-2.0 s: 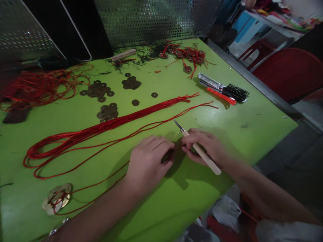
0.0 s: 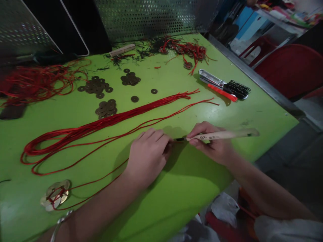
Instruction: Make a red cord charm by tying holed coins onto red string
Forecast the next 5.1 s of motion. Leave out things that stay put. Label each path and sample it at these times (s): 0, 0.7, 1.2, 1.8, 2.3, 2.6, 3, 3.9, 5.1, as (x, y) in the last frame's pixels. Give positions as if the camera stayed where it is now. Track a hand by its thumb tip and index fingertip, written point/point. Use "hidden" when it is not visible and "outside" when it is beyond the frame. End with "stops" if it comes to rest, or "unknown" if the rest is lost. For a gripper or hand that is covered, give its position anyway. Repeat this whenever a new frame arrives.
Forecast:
wooden-handled carving knife: (220, 136) (220, 138) (215, 138) (214, 137) (213, 136) (210, 130) (210, 133) (208, 134) (206, 134)
right hand: (189, 142)/(190, 140) (187, 142)/(190, 142) (185, 141)/(190, 143) (184, 141)/(190, 142) (183, 141)/(190, 141) (182, 138)/(187, 139) stops

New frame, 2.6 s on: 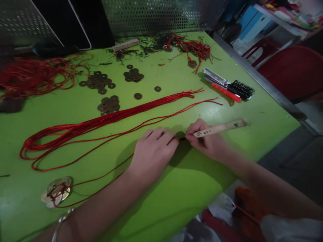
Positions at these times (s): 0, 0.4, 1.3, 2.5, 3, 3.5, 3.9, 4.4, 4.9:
wooden-handled carving knife: (215, 130) (214, 132) (212, 133) (210, 133) (210, 137) (207, 134) (209, 136) (212, 136) (209, 137)

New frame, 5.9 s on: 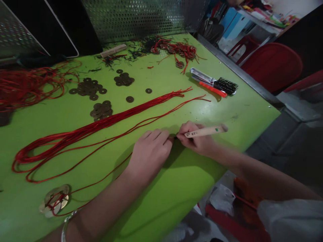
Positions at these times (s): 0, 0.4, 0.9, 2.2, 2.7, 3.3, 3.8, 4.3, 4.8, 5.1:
wooden-handled carving knife: (201, 132) (215, 136) (194, 135) (197, 143) (196, 147) (195, 153) (204, 153) (206, 152) (208, 144) (208, 144)
red cord with tied coin charm: (57, 201) (56, 201) (51, 201) (37, 216) (38, 214) stops
left hand: (166, 140)/(166, 146) (166, 140)/(168, 139) (165, 135)/(169, 130) (167, 140)/(172, 138) (164, 140)/(168, 142) (166, 142)/(169, 145) (170, 144)/(172, 150) (170, 142)/(174, 140) stops
right hand: (177, 136)/(183, 138) (184, 132)/(181, 127) (176, 132)/(183, 129) (180, 134)/(189, 135) (177, 137)/(180, 136) (176, 137)/(174, 140) (175, 138)/(177, 143) (177, 137)/(180, 143) (175, 136)/(181, 145) (176, 137)/(181, 146)

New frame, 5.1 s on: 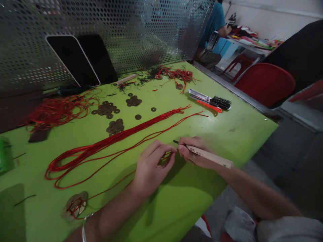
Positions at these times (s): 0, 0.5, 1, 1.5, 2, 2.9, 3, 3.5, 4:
wooden-handled carving knife: (206, 155) (194, 156) (211, 140) (205, 130) (202, 137) (194, 133) (192, 132) stops
red cord with tied coin charm: (76, 206) (77, 205) (81, 200) (89, 189) (89, 187) (79, 203) (76, 203) (74, 207) (75, 206)
left hand: (173, 153)/(177, 152) (169, 154)/(174, 146) (166, 158)/(174, 149) (167, 155)/(173, 146) (170, 155)/(175, 146) (168, 156)/(174, 148) stops
right hand: (178, 149)/(183, 157) (179, 144)/(179, 146) (191, 132)/(191, 125) (182, 139)/(185, 143) (179, 143)/(182, 146) (177, 141)/(181, 145) (177, 141)/(181, 145) (176, 141)/(181, 145) (175, 142)/(179, 145)

